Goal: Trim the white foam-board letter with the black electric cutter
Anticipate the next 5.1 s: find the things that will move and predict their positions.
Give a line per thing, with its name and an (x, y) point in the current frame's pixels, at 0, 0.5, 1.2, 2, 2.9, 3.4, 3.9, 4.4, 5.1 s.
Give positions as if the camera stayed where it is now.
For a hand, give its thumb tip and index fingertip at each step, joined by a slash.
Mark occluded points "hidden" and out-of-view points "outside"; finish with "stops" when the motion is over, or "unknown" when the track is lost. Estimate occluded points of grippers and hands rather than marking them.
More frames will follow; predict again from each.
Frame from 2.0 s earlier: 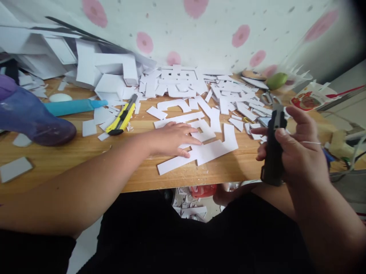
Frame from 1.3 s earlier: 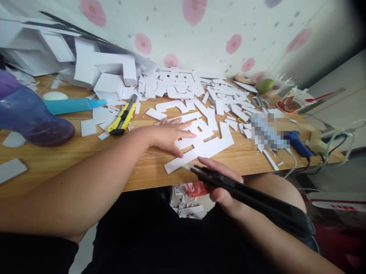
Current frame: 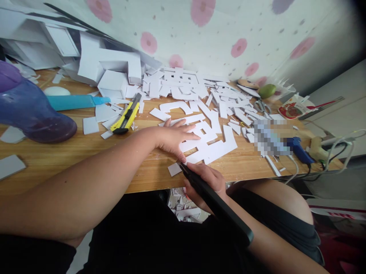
black cutter knife: (216, 202) (213, 203) (212, 214) (205, 216) (216, 207) (223, 202) (219, 203) (216, 205) (215, 205)
white foam-board letter: (204, 141) (204, 141) (203, 141) (196, 139) (196, 137) (203, 141) stops
right hand: (187, 181)/(185, 167) (186, 182)/(182, 168) (189, 190)/(183, 175) (184, 202)/(184, 182) unknown

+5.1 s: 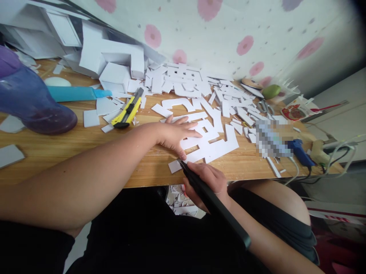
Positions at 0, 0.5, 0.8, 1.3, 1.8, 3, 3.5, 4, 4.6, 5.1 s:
black cutter knife: (214, 203) (214, 211) (218, 218) (263, 188) (225, 160) (227, 162) (235, 164) (235, 164) (236, 165) (241, 164)
white foam-board letter: (205, 139) (204, 138) (205, 139) (201, 140) (201, 138) (199, 133) (201, 135) (200, 134) (202, 134) (206, 134)
small white foam-board offcut: hidden hidden hidden hidden hidden (172, 159) (170, 155) (172, 155) (180, 165) (134, 146)
left hand: (184, 161)/(200, 137) (181, 159)/(200, 137) (181, 160)/(200, 137) (189, 149)/(195, 134) (177, 168)/(172, 169) (187, 160)/(173, 148) (177, 163)/(177, 152) (181, 162)/(176, 151) (188, 157)/(177, 155) (140, 141)/(137, 136)
right hand: (186, 179)/(185, 166) (188, 187)/(185, 173) (192, 192)/(189, 178) (226, 169)/(230, 146) (216, 161)/(214, 142) (228, 152)/(225, 135) (235, 153)/(230, 138) (232, 152)/(231, 138) (238, 154)/(234, 139) (239, 153)/(239, 138)

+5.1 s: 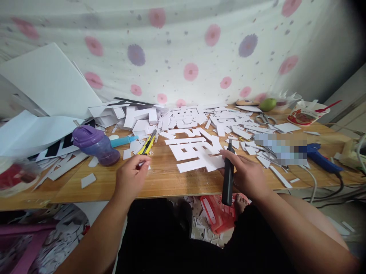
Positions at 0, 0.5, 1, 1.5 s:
black cutter knife: (229, 174) (226, 176) (289, 192) hidden
white foam-board letter: (196, 153) (195, 148) (184, 144) (210, 145)
left hand: (150, 162)/(149, 160) (192, 162)/(187, 152) (178, 152)/(179, 144) (221, 171)/(215, 158)
right hand: (226, 165)/(221, 152) (219, 163)/(220, 150) (253, 172)/(249, 143) unknown

